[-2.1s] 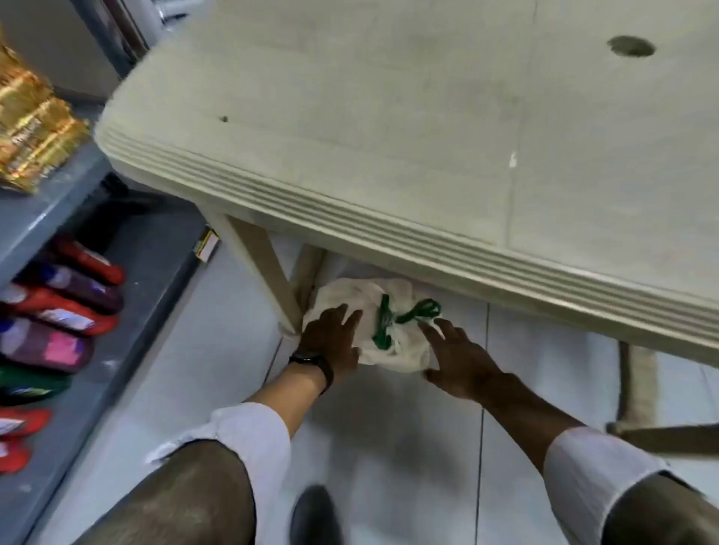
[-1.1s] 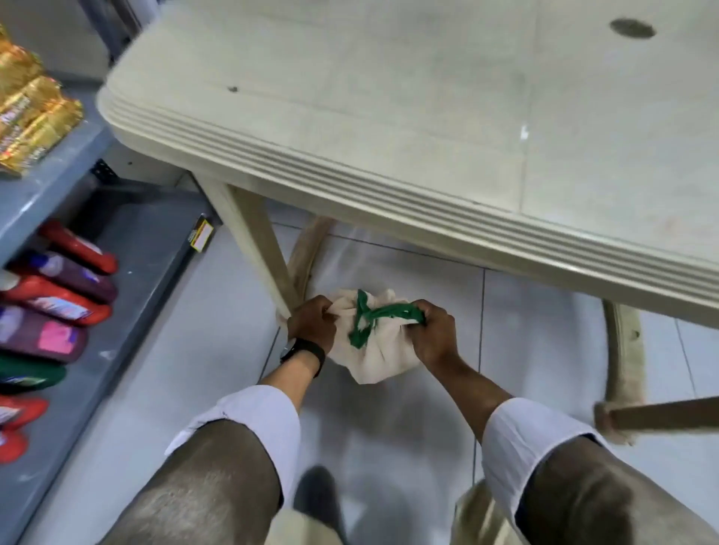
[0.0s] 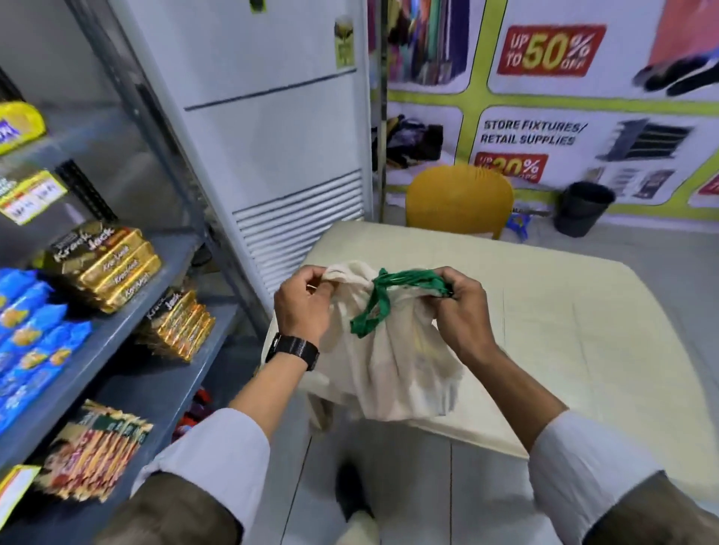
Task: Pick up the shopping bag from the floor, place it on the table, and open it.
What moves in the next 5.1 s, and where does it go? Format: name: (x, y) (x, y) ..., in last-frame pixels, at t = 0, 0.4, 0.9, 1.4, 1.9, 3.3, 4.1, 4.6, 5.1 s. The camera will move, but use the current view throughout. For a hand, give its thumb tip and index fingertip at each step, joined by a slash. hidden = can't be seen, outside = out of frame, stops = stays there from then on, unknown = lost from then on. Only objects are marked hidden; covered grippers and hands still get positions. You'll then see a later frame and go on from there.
cream cloth bag with green handles: (388, 343) (372, 265) (362, 277) (366, 274) (357, 275) (367, 280) (367, 278) (362, 288) (369, 290)
left hand: (329, 278)/(333, 274) (328, 229)/(328, 228) (326, 263)/(326, 266) (344, 251)/(345, 239) (325, 258)/(325, 259) (367, 246)/(365, 245) (358, 259)/(360, 256) (324, 319)/(319, 317) (346, 280)/(338, 260)
right hand: (429, 295)/(416, 284) (413, 236)/(401, 226) (397, 251)/(399, 243) (387, 248)/(388, 239) (397, 260)/(398, 260) (397, 259)/(395, 256) (401, 266)/(399, 266) (380, 328)/(382, 332) (390, 293)/(400, 290)

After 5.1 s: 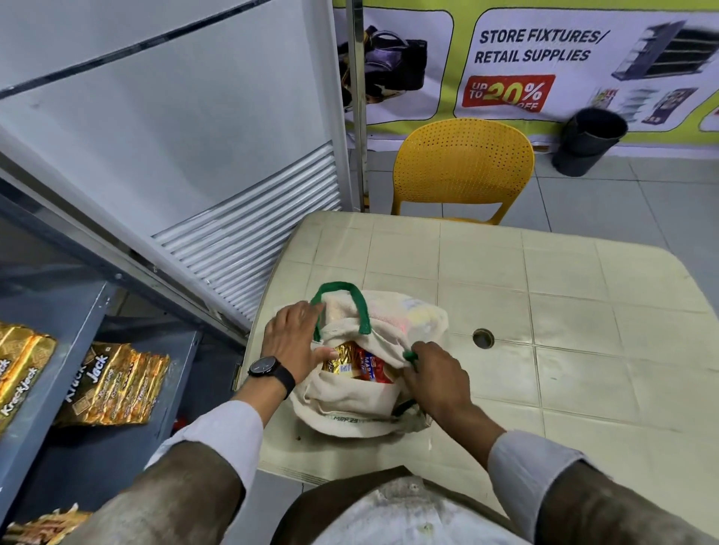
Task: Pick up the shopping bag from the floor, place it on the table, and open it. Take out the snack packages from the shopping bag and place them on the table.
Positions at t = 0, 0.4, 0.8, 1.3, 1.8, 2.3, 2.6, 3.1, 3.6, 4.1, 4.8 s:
cream cloth bag with green handles: (368, 360) (364, 355) (361, 334) (358, 342) (352, 334) (347, 346) (355, 356) (348, 350) (353, 351) (355, 348) (348, 349)
left hand: (334, 348)/(319, 312) (352, 329)/(332, 304) (316, 267)/(318, 264) (309, 284)/(308, 292) (292, 325)/(325, 294) (252, 370)/(262, 359) (262, 400)/(277, 371) (269, 334)/(283, 328) (313, 280)/(308, 288) (320, 278)/(318, 265) (389, 293)/(371, 297)
right hand: (400, 369)/(413, 361) (428, 296)/(422, 294) (409, 274)/(412, 264) (430, 289)/(429, 286) (370, 362)/(386, 330) (353, 408)/(342, 394) (373, 434)/(352, 399) (419, 356)/(409, 347) (425, 287)/(422, 290) (431, 292)/(428, 286) (412, 310)/(403, 317)

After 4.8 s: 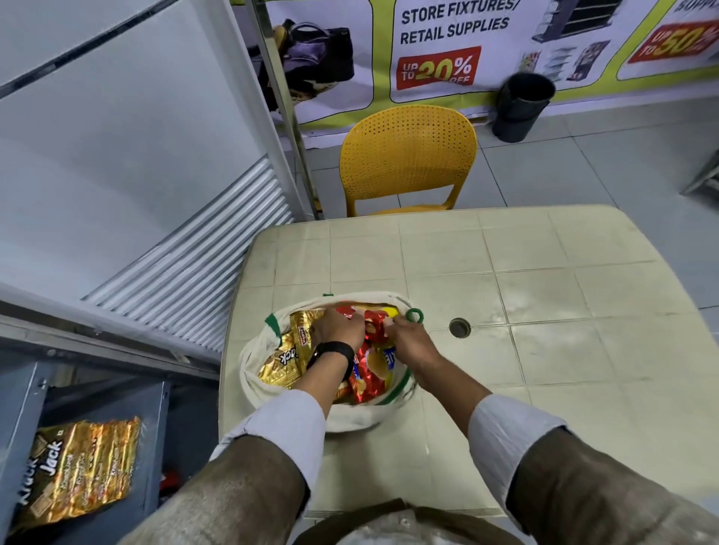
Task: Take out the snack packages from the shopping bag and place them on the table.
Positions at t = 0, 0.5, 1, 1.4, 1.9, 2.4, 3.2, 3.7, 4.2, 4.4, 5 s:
yellow Marie biscuit pack: (368, 323) (332, 339) (321, 362) (308, 354) (413, 314) (532, 337) (531, 330) (520, 334) (554, 279) (559, 274) (562, 276)
gold KrackJack biscuit pack: (307, 335) (307, 335) (307, 335) (307, 335) (307, 335) (307, 335) (307, 335) (307, 335) (307, 335) (307, 335) (334, 352)
left hand: (359, 309)/(341, 315) (322, 356)/(287, 340) (305, 394)/(258, 362) (271, 367)/(249, 333) (389, 301)/(379, 270) (535, 317)/(513, 298) (537, 278)/(538, 313) (508, 317)/(520, 334) (538, 249)/(545, 267) (545, 266)/(515, 262) (317, 397)/(313, 380)
right hand: (385, 322)/(378, 330) (333, 411)/(336, 361) (354, 350)/(358, 335) (342, 365)/(335, 355) (460, 345)/(457, 317) (570, 354)/(565, 345) (574, 340)/(560, 330) (572, 304)/(565, 297) (604, 285)/(594, 276) (613, 275)/(613, 264) (377, 385)/(356, 370)

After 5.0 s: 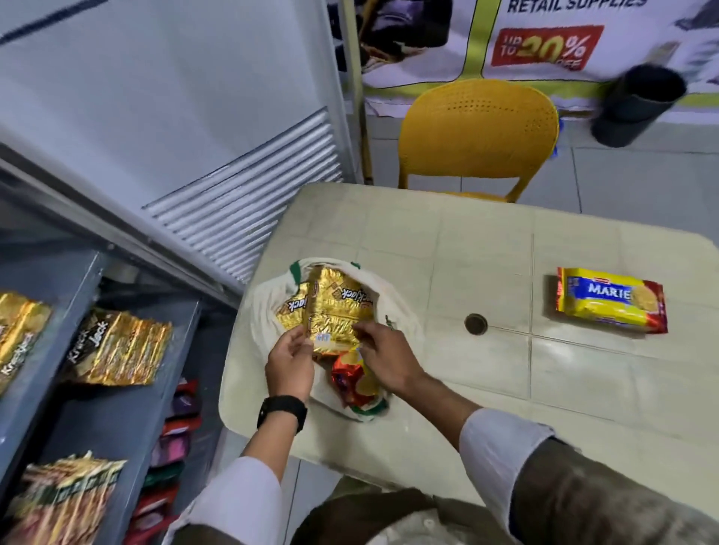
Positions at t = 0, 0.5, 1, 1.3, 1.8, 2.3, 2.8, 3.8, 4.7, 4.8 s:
gold KrackJack biscuit pack: (338, 309) (335, 310) (328, 312) (303, 312) (308, 349) (315, 350) (499, 394) (594, 408) (622, 403) (622, 403)
left hand: (310, 344)/(311, 328) (304, 348)/(308, 344) (281, 336)/(309, 341) (229, 349)/(245, 333) (251, 382)/(257, 369) (288, 386)/(292, 371) (500, 484)/(501, 462) (561, 406)/(578, 422) (358, 368)/(356, 354) (328, 378)/(328, 366)
right hand: (367, 350)/(352, 331) (344, 301)/(344, 280) (319, 262)/(320, 271) (346, 271)/(335, 292) (350, 357)/(351, 348) (362, 355)/(348, 334) (543, 379)/(524, 360) (642, 439)/(628, 414) (434, 356)/(428, 332) (391, 362)/(378, 344)

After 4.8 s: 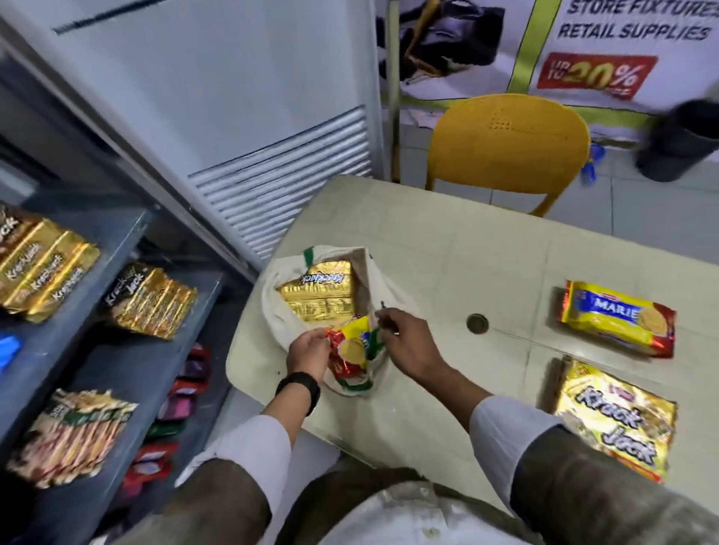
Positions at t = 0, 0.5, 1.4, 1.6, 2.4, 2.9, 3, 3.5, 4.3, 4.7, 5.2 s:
yellow Marie biscuit pack: (349, 346) (364, 337) (349, 350) (365, 352) (376, 372) (481, 364) (491, 368) (492, 358) stops
gold KrackJack biscuit pack: (319, 292) (319, 292) (319, 292) (319, 292) (319, 292) (319, 292) (319, 292) (319, 292) (312, 295) (320, 316) (339, 353)
left hand: (327, 346)/(330, 337) (336, 347)/(327, 340) (341, 377)/(346, 379) (374, 400)/(371, 400) (371, 347)/(360, 335) (471, 365)/(465, 365) (480, 369)/(474, 370) (399, 335)/(402, 320) (286, 290)/(279, 281) (288, 300)/(289, 301) (280, 334)/(302, 350)
right hand: (386, 337)/(378, 320) (395, 336)/(397, 323) (349, 346)/(358, 323) (377, 358)/(375, 322) (397, 405)/(394, 391) (526, 373)/(522, 368) (533, 373)/(530, 370) (476, 339)/(484, 320) (334, 293)/(336, 283) (349, 305)/(358, 306) (399, 327)/(382, 348)

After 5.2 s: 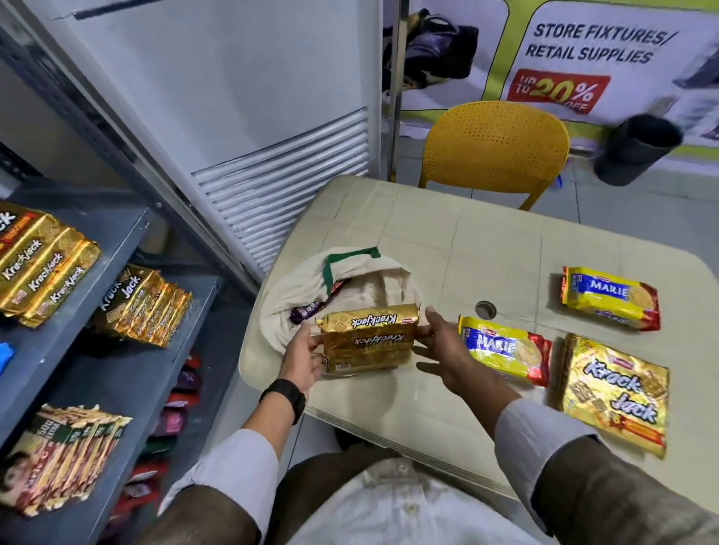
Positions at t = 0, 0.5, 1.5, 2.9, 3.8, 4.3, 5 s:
cream cloth bag with green handles: (337, 294) (337, 294) (337, 294) (344, 309) (343, 263) (350, 264) (350, 264)
gold KrackJack biscuit pack: (368, 338) (378, 408) (508, 421) (447, 365) stops
slim purple biscuit pack: (315, 305) (315, 305) (315, 305) (315, 305) (315, 305) (339, 270) (374, 346)
left hand: (308, 323)/(329, 338) (329, 429)/(332, 413) (471, 431)/(476, 410) (310, 295)/(279, 279) (295, 263)/(285, 259) (312, 325)/(295, 309) (312, 321)/(293, 306)
right hand: (424, 311)/(408, 332) (416, 403)/(418, 399) (538, 455)/(532, 427) (367, 291)/(405, 280) (383, 243)/(392, 229) (350, 276)/(339, 262) (373, 354)/(364, 337)

